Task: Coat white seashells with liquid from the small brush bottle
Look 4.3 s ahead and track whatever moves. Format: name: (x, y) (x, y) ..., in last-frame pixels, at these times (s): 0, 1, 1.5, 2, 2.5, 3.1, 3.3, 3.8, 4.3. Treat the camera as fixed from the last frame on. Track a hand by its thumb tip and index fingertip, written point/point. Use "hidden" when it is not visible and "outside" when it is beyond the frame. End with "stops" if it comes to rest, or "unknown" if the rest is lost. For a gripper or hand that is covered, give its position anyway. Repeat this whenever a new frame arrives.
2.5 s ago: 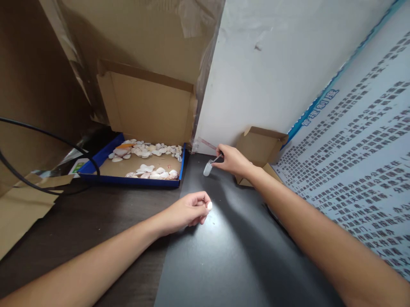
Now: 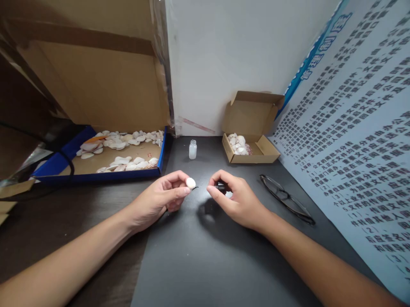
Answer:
black bottle cap with brush: (218, 187) (219, 191) (221, 191) (222, 193) (220, 193) (221, 194) (218, 192) (219, 192) (222, 196)
right hand: (209, 189)/(211, 192) (209, 190)/(212, 195) (212, 188)/(214, 193) (212, 191)/(214, 195) (210, 191)/(213, 196) (211, 192)/(213, 198) (210, 193)/(212, 195) (210, 192)/(211, 195) (211, 197)/(213, 201)

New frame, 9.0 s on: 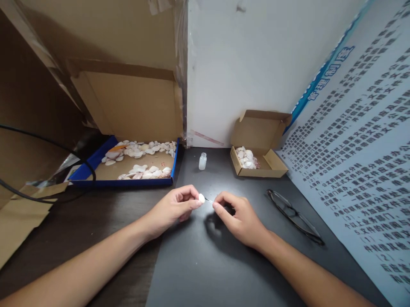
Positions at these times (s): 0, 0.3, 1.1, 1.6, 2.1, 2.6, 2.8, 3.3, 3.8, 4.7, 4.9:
right hand: (214, 205)/(216, 212) (213, 207)/(215, 215) (213, 209)/(217, 219) (214, 209)/(217, 218) (214, 209)/(217, 216) (213, 209)/(216, 216) (217, 204)/(219, 211) (214, 207)/(217, 214) (215, 209)/(219, 217) (212, 213)/(216, 221) (217, 206)/(220, 215)

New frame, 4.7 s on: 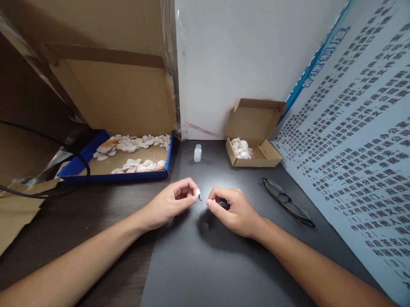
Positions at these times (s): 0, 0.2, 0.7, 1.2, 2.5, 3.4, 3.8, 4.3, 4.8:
black bottle cap with brush: (219, 203) (222, 197) (222, 194) (221, 193) (221, 199) (222, 195) (219, 202) stops
right hand: (207, 203)/(211, 210) (211, 195)/(214, 205) (211, 193)/(214, 201) (211, 192)/(214, 200) (209, 197)/(214, 206) (211, 192)/(213, 201) (208, 198)/(210, 207) (208, 199)/(210, 208) (208, 202)/(216, 211)

